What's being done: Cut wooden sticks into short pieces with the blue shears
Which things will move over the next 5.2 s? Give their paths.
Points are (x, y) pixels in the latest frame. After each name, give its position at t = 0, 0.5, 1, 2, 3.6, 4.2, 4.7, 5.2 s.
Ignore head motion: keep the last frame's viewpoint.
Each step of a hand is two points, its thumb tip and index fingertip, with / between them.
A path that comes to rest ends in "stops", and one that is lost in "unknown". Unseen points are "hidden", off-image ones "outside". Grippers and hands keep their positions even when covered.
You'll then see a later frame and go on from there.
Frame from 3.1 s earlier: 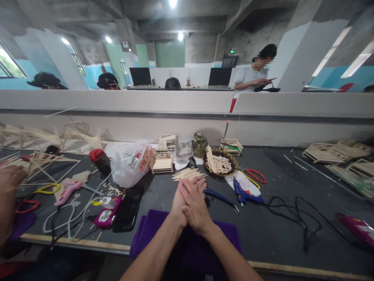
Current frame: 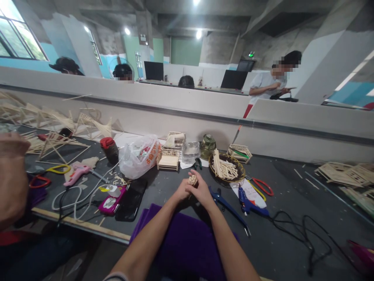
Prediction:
bundle of short wooden sticks: (192, 180) (194, 183) (195, 182) (194, 182) (194, 182) (199, 179) (203, 184) (194, 192)
left hand: (199, 187)/(198, 187) (198, 186)/(200, 185) (202, 189)/(201, 183) (201, 190)/(199, 183) (201, 194)/(200, 184) (201, 194)/(201, 190) (201, 193)/(194, 176) (206, 188)/(207, 192)
right hand: (188, 187)/(190, 171) (185, 185)/(186, 177) (186, 181)/(185, 180) unknown

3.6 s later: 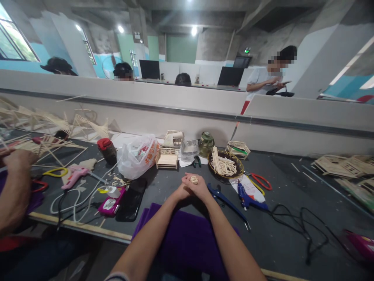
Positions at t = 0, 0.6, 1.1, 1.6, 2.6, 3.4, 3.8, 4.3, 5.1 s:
bundle of short wooden sticks: (194, 180) (198, 176) (202, 181) (194, 190) (190, 185) (189, 185) (191, 185) stops
left hand: (201, 191)/(199, 182) (200, 192)/(200, 187) (201, 191)/(193, 174) (206, 185)/(207, 189) unknown
right hand: (184, 181)/(186, 185) (191, 172)/(189, 177) (209, 167)/(210, 176) (199, 175)/(191, 177) (182, 191)/(180, 187) (183, 192)/(179, 187) (185, 191)/(181, 187) (185, 190)/(179, 186) (187, 185)/(182, 186)

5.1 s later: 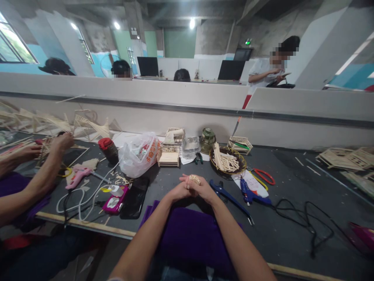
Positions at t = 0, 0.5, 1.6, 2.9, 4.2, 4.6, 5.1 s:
bundle of short wooden sticks: (195, 180) (197, 184) (198, 182) (197, 184) (192, 180) (181, 171) (184, 163)
left hand: (200, 196)/(199, 192) (202, 189)/(204, 193) (204, 184)/(204, 188) (202, 191)/(198, 198) (197, 190)/(194, 190) (179, 179)/(176, 177) (185, 170)/(181, 168)
right hand: (189, 182)/(184, 183) (197, 173)/(194, 176) (202, 171)/(195, 172) (199, 175)/(198, 176) (198, 173)/(196, 171) (190, 188)/(186, 183) (188, 193)/(186, 190)

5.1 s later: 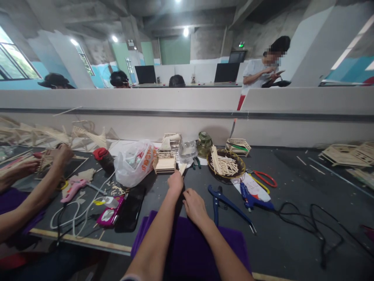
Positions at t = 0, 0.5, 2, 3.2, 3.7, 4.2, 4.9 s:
left hand: (183, 177)/(179, 175) (187, 176)/(181, 173) (171, 181)/(171, 175) (179, 178)/(181, 176) (179, 178)/(180, 177) (181, 178)/(182, 176) (187, 180)/(188, 178)
right hand: (186, 201)/(183, 198) (187, 202)/(184, 199) (185, 180)/(185, 178) (203, 192)/(206, 193) (213, 199)/(216, 202) (220, 164)/(219, 166) (210, 167)/(211, 169)

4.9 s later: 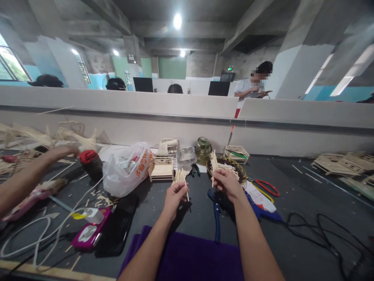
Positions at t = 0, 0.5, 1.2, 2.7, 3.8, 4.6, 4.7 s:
blue shears: (218, 203) (218, 203) (218, 203) (218, 203) (214, 204) (200, 187) (200, 188)
short wooden stick: (187, 191) (187, 170) (197, 183) (197, 188) (190, 188) (187, 195) (187, 194)
long wooden stick: (213, 177) (201, 182) (201, 184) (200, 180) (192, 177) (196, 183) (197, 186)
left hand: (188, 187)/(188, 185) (188, 177)/(190, 176) (199, 190)/(200, 190) (200, 192)/(203, 190) (196, 182)/(196, 185) (196, 192)/(194, 197) (195, 194)/(194, 200)
right hand: (212, 173)/(212, 176) (202, 181)/(197, 180) (201, 176)/(201, 179) (197, 185)/(199, 188) (215, 214)/(223, 204) (207, 198)/(202, 183) (207, 199)/(201, 185)

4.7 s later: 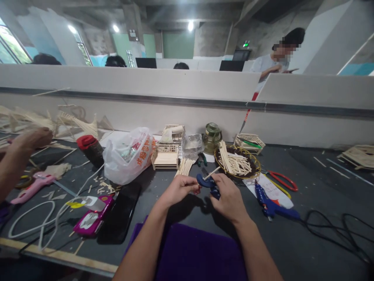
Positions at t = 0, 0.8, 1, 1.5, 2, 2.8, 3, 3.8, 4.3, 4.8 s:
blue shears: (212, 187) (209, 188) (209, 190) (206, 188) (204, 187) (206, 184) (206, 184) (205, 191) (204, 199) (204, 199)
short wooden stick: (192, 187) (188, 191) (187, 192) (185, 195) (184, 193) (185, 191) (186, 190) (179, 176) (188, 178) (185, 179)
long wooden stick: (204, 179) (204, 182) (203, 182) (199, 182) (197, 181) (196, 179) (195, 180) (181, 174) (189, 175) (191, 172)
left hand: (202, 188)/(200, 193) (200, 191)/(197, 197) (201, 191)/(197, 197) (198, 192)/(194, 197) (195, 189)/(191, 195) (198, 186)/(195, 190) (200, 186)/(196, 189) (187, 176)/(185, 179) (193, 175)/(193, 176) (189, 173)/(190, 172)
right hand: (215, 192)/(208, 177) (212, 197)/(206, 183) (211, 197)/(205, 185) (205, 193)/(206, 191) (203, 191)/(205, 191) (202, 187)/(211, 191) (202, 187)/(210, 191) (200, 201)/(210, 192) (206, 179)/(202, 172) (200, 163)/(197, 165)

